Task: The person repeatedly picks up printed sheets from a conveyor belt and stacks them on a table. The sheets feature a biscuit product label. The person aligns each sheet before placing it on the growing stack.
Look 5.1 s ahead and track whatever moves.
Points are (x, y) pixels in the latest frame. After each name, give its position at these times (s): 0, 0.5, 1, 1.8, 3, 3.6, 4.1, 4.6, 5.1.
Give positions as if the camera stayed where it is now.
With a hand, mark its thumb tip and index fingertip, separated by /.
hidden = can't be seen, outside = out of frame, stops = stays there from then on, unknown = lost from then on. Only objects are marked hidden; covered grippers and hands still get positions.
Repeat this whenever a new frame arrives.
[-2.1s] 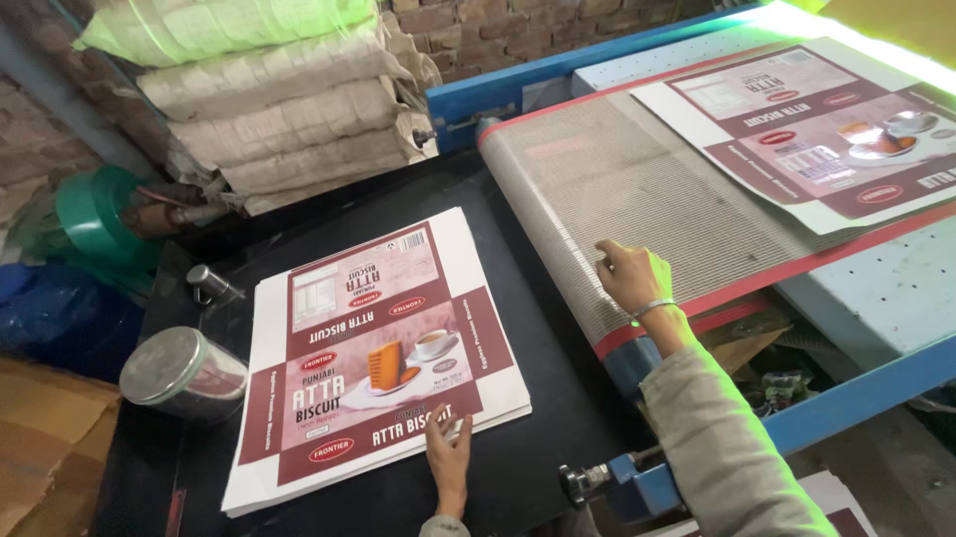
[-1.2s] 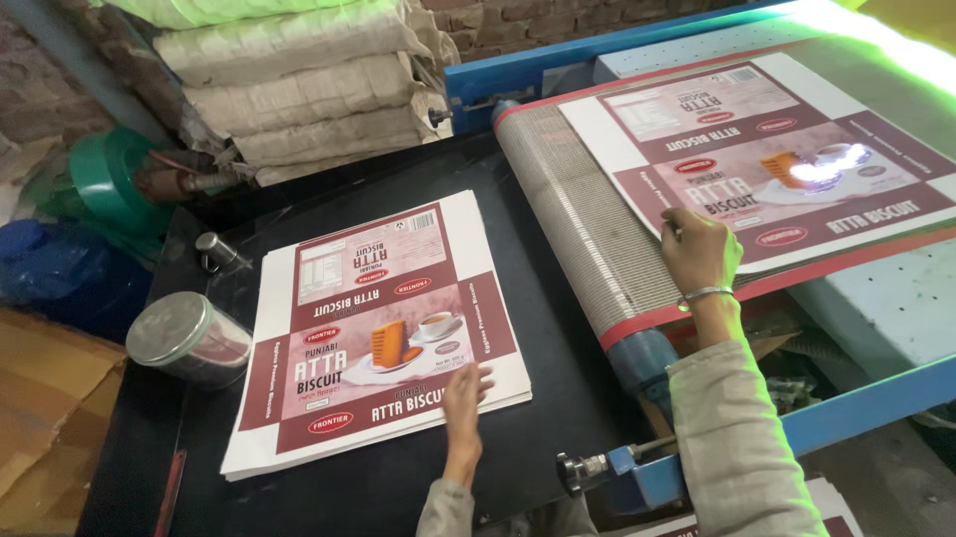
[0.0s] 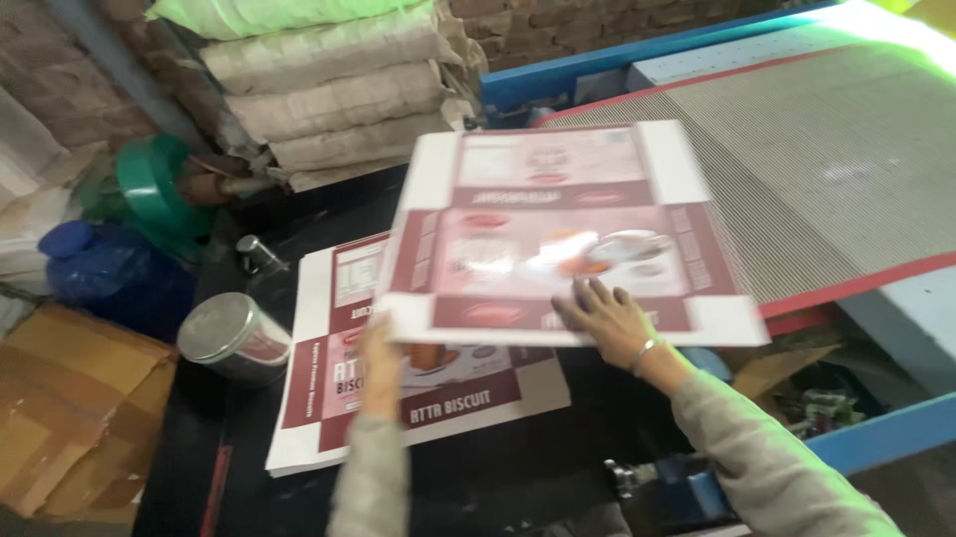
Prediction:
printed biscuit carton sheet: (556, 224) (407, 324) (417, 322) (418, 321) (418, 321) (418, 321) (418, 321) (418, 321) hidden
printed biscuit carton sheet: hidden hidden hidden (897, 113) (897, 113) (897, 113) (897, 113) (637, 193) (432, 307)
left hand: (384, 318)/(390, 309) (298, 437)/(288, 439) (318, 497)/(292, 439) (328, 442)/(319, 413) (513, 428)/(487, 383) (545, 364)/(546, 358) (618, 311)/(632, 326) (456, 302)/(453, 295) (295, 414)/(289, 412)
right hand: (597, 331)/(558, 296) (562, 411)/(553, 410) (571, 400)/(562, 354) (599, 316)/(604, 289) (639, 285)/(645, 264) (681, 251)/(676, 248) (688, 234)/(678, 219) (596, 325)/(582, 245) (550, 405)/(507, 382)

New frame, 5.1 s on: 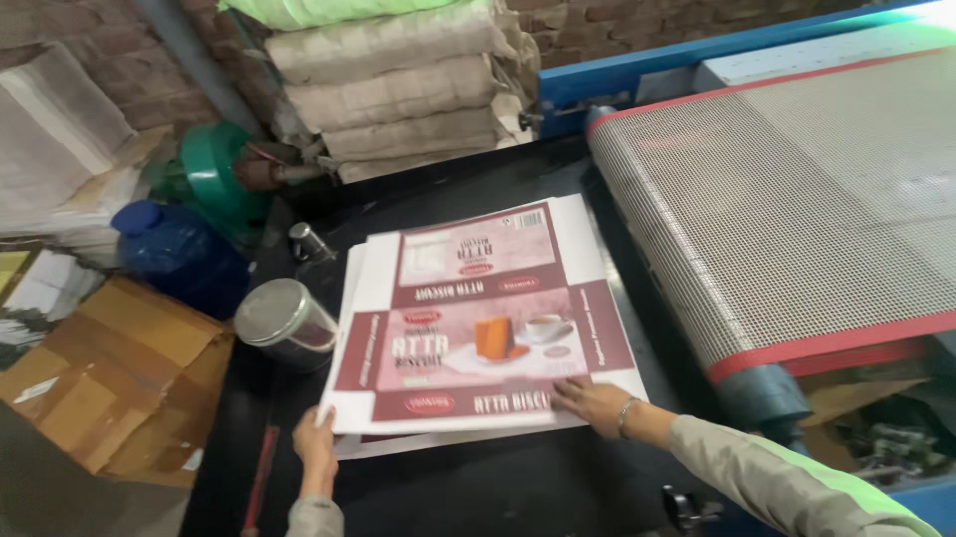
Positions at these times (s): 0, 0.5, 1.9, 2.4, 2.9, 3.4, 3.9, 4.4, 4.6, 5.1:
printed biscuit carton sheet: hidden hidden outside outside outside outside (735, 181) (477, 295) (468, 310) (468, 310)
left hand: (334, 402)/(328, 400) (347, 492)/(331, 429) (524, 409)/(501, 383) (618, 370)/(611, 354) (651, 370)/(647, 360) (666, 334)/(671, 342) (516, 292)/(520, 285) (336, 401)/(320, 389) (376, 460)/(347, 410) (349, 471)/(343, 419)
right hand: (594, 412)/(549, 385) (597, 395)/(594, 344) (668, 318)/(670, 282) (703, 277)/(700, 259) (782, 239)/(777, 223) (793, 238)/(786, 223) (671, 337)/(662, 260) (575, 391)/(552, 362) (584, 432)/(547, 395) (594, 391)/(599, 342)

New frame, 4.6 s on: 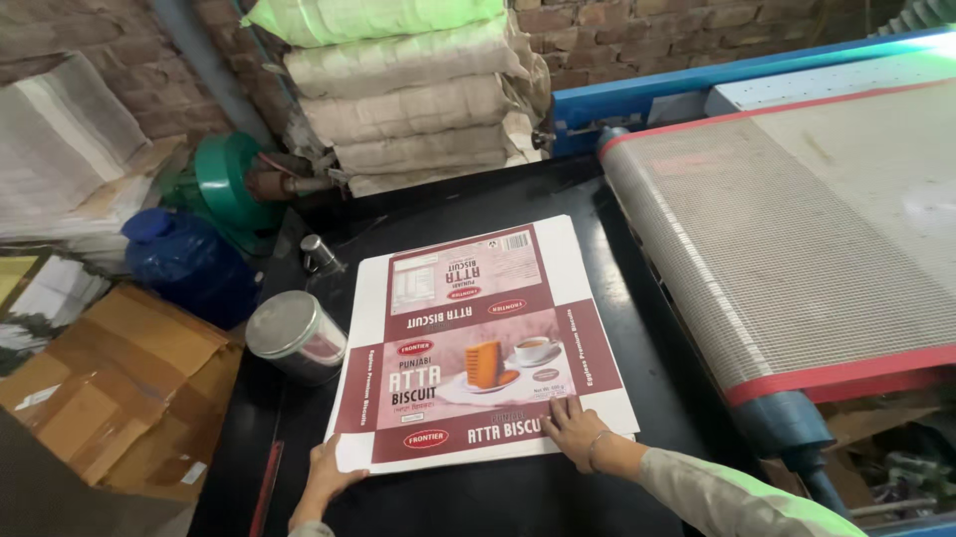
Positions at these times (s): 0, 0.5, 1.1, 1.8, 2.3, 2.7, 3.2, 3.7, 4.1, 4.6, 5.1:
printed biscuit carton sheet: hidden hidden hidden outside outside outside outside (892, 224) (602, 298) (476, 326) (475, 324)
left hand: (373, 471)/(346, 420) (345, 481)/(342, 428) (383, 459)/(361, 410) (535, 409)/(517, 391) (523, 379)/(510, 368) (592, 364)/(586, 353) (550, 359)/(548, 350) (569, 366)/(597, 368) (432, 399)/(438, 381) (351, 418)/(337, 403) (339, 485)/(339, 422)
right hand: (583, 456)/(547, 416) (595, 414)/(602, 364) (619, 352)/(615, 316) (679, 309)/(684, 291) (754, 304)/(756, 292) (780, 298)/(783, 279) (878, 310)/(891, 263) (680, 302)/(684, 292) (531, 443)/(494, 416) (548, 442)/(525, 419) (599, 391)/(604, 348)

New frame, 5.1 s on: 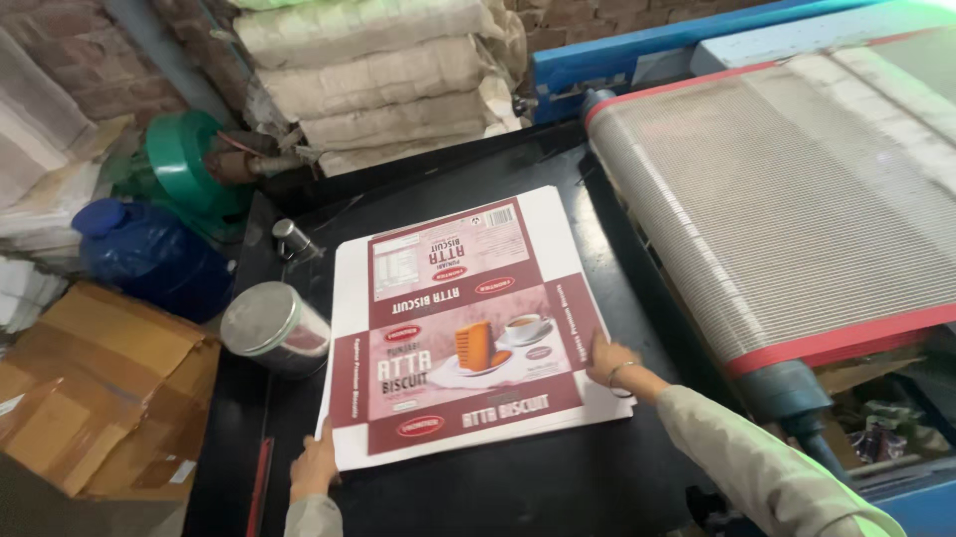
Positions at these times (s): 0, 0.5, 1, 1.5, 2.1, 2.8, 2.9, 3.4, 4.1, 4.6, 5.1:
printed biscuit carton sheet: hidden hidden outside outside outside outside outside (736, 241) (453, 316) (442, 318) (445, 311)
left hand: (334, 483)/(327, 418) (336, 438)/(324, 413) (515, 399)/(479, 370) (515, 401)/(486, 383) (517, 379)/(497, 367) (587, 334)/(587, 330) (600, 333)/(603, 331) (529, 354)/(544, 349) (284, 452)/(310, 430) (344, 449)/(318, 446) (351, 444)/(309, 458)
right hand: (592, 363)/(594, 319) (588, 348)/(581, 305) (673, 270)/(677, 230) (681, 261)/(684, 223) (708, 250)/(715, 213) (880, 270)/(901, 236) (878, 261)/(881, 250) (577, 400)/(547, 379) (523, 410)/(498, 391) (545, 413)/(517, 388) (632, 342)/(622, 317)

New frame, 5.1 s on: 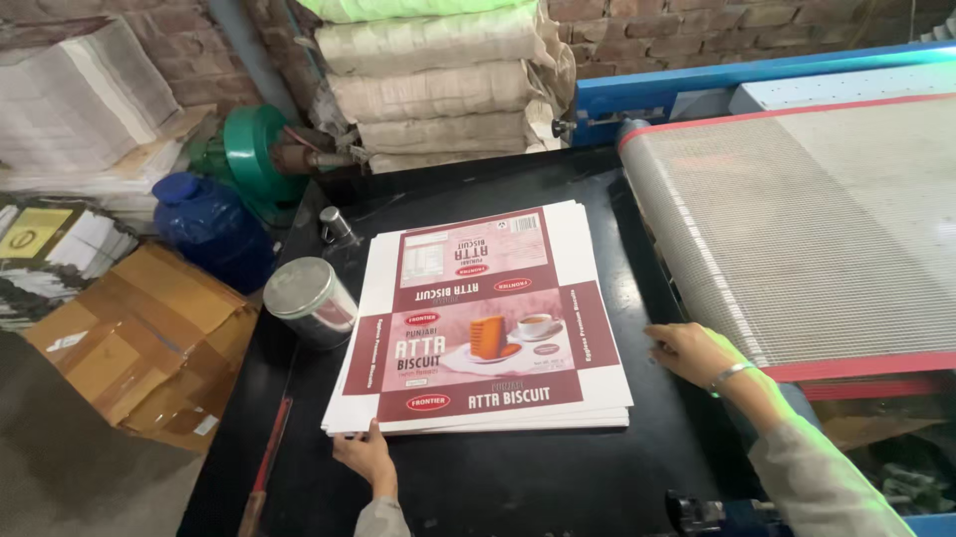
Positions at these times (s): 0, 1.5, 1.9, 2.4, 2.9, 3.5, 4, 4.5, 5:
printed biscuit carton sheet: hidden outside outside outside (749, 223) (517, 275) (476, 302) stops
left hand: (373, 417)/(334, 424) (532, 397)/(514, 383) (532, 397)/(516, 385) (527, 394)/(515, 386) (588, 341)/(591, 329) (380, 394)/(378, 375) (336, 422)/(311, 418) (353, 425)/(323, 417) (362, 419)/(322, 416)
right hand: (656, 356)/(649, 332) (697, 311)/(704, 294) outside outside (603, 358)/(599, 355) (659, 312)/(659, 312) (605, 388)/(614, 384) (625, 399)/(626, 395) (619, 398)/(626, 392)

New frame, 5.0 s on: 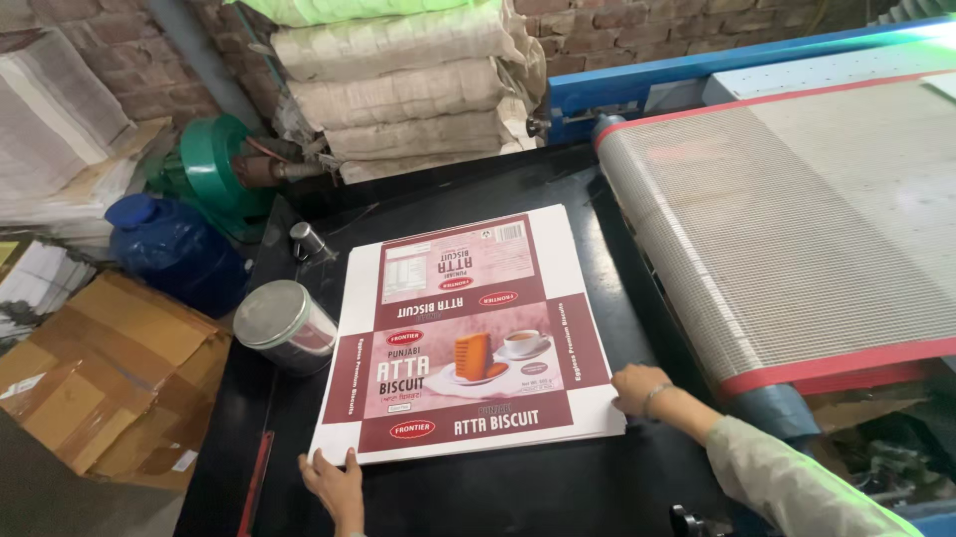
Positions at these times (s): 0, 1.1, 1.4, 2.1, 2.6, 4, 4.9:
printed biscuit carton sheet: hidden outside outside (869, 200) (585, 242) (467, 322) (478, 316)
left hand: (353, 443)/(310, 444) (453, 412)/(433, 402) (446, 408)/(430, 400) (502, 376)/(509, 360) (474, 387)/(464, 368) (340, 468)/(317, 436) (325, 461)/(307, 439)
right hand: (616, 401)/(623, 393) (859, 275)/(856, 267) outside (717, 334)/(696, 291) (629, 314)/(619, 311) (619, 417)/(622, 401) (727, 290)/(714, 276)

